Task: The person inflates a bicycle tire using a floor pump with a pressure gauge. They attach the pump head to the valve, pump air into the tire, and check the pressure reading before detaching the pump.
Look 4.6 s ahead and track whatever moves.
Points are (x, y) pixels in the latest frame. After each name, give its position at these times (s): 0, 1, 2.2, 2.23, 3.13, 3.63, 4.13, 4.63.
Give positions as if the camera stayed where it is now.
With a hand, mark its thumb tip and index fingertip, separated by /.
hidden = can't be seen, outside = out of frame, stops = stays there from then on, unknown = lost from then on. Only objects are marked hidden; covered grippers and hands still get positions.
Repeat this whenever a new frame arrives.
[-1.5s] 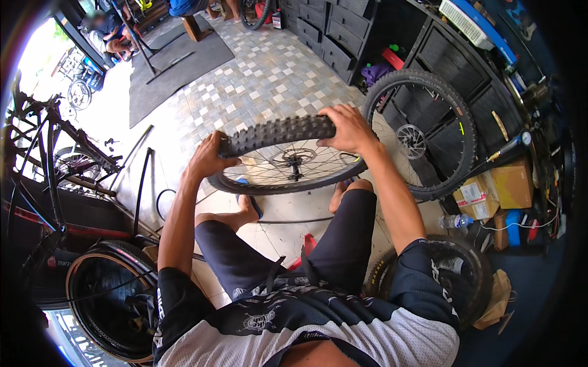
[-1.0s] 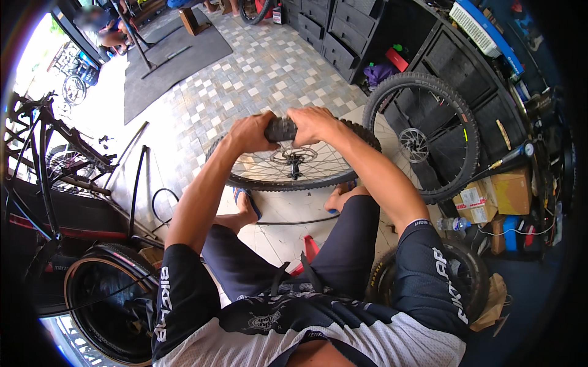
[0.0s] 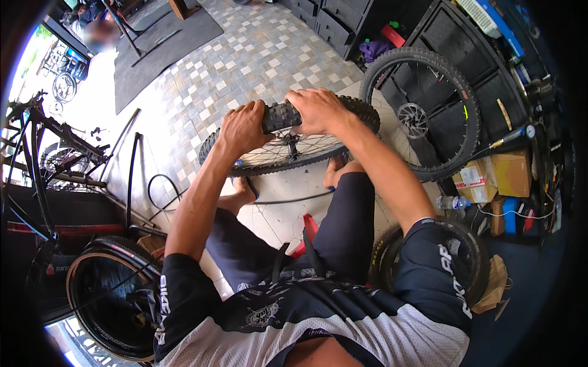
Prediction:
bicycle wheel with knobby black tire: (290, 138) (295, 160) (274, 117) (274, 117) (298, 129) (293, 133) (297, 143) (291, 126)
left hand: (272, 137)/(261, 112) (270, 162)/(272, 141) (272, 96)/(272, 80) (272, 96)/(272, 80) (239, 135)/(222, 110) (275, 132)/(267, 112) (274, 141)/(277, 117) (287, 107)/(284, 78)
right hand: (295, 129)/(294, 103) (312, 154)/(293, 129) (305, 105)/(308, 82) (305, 105)/(307, 82) (304, 112)/(307, 82) (298, 126)/(289, 108) (301, 136)/(285, 114) (310, 101)/(313, 80)

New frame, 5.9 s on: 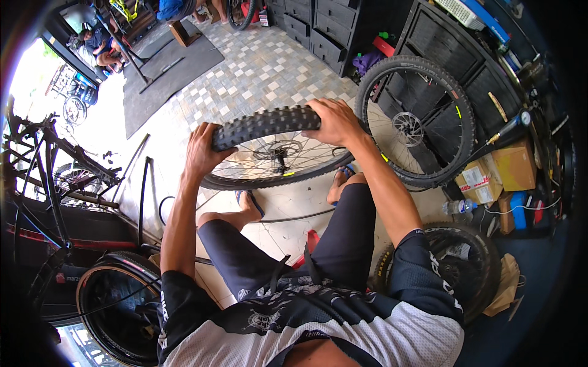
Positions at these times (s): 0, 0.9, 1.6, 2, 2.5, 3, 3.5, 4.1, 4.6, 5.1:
bicycle wheel with knobby black tire: (279, 150) (285, 157) (287, 141) (285, 127) (268, 145) (276, 152) (283, 147) (289, 149) (290, 136) (283, 141)
left hand: (234, 152)/(221, 128) (266, 156)/(264, 142) (282, 117)/(270, 100) (275, 98)/(272, 83) (239, 142)/(226, 127) (219, 171)/(204, 156) (272, 150)/(253, 129) (264, 145)/(258, 130) (270, 114)/(256, 101) (259, 130)/(244, 115)
right hand: (305, 134)/(308, 107) (295, 153)/(283, 140) (293, 116)/(290, 95) (297, 94)/(292, 83) (289, 132)/(285, 92) (290, 130)/(288, 100) (282, 143)/(276, 117) (287, 136)/(282, 120) (282, 104)/(281, 87) (274, 125)/(267, 97)

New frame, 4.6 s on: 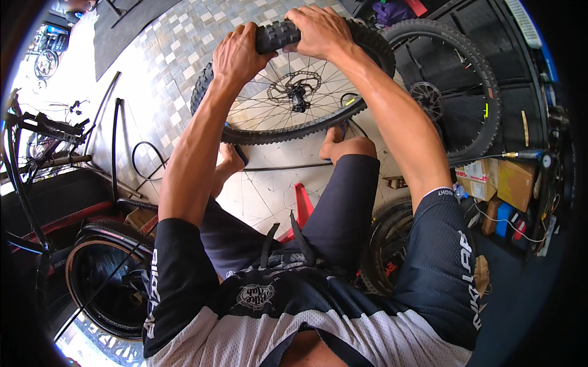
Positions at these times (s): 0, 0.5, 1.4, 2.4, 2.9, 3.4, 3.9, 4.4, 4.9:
bicycle wheel with knobby black tire: (295, 87) (286, 94) (293, 119) (294, 106) (290, 93) (283, 117) (282, 121) (286, 111) (297, 96)
left hand: (271, 55)/(253, 36) (254, 75)/(234, 54) (263, 110)/(238, 78) (268, 95)/(256, 71) (263, 73)/(256, 52) (256, 106)/(235, 82) (212, 117)/(189, 93) (221, 114)/(206, 77) (262, 57)/(236, 41)
right hand: (290, 44)/(292, 21) (276, 71)/(271, 31) (320, 107)/(321, 58) (296, 87)/(286, 60) (292, 63)/(285, 42) (271, 106)/(264, 63) (352, 96)/(361, 61) (323, 74)/(315, 37) (512, 111)/(528, 130)

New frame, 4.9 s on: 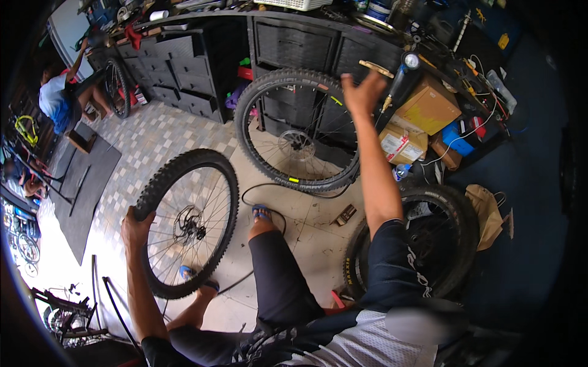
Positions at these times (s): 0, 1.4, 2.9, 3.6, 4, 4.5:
bicycle wheel with knobby black tire: (190, 224) (182, 253) (180, 256) (182, 256) (186, 251) (185, 252)
tire inflator with pressure gauge and hose: (402, 73) (217, 270) (207, 273) (207, 276) (209, 277) (212, 277)
left hand: (152, 213)/(136, 211) (152, 245)/(157, 251) (154, 242)/(164, 251) (158, 244)/(168, 251) (166, 247)/(179, 248) (168, 249)/(180, 251)
right hand: (343, 77)/(372, 68) (223, 278)/(221, 273) (211, 282)/(214, 274) (215, 287)/(212, 276) (216, 287)/(215, 276) (214, 286)/(220, 283)

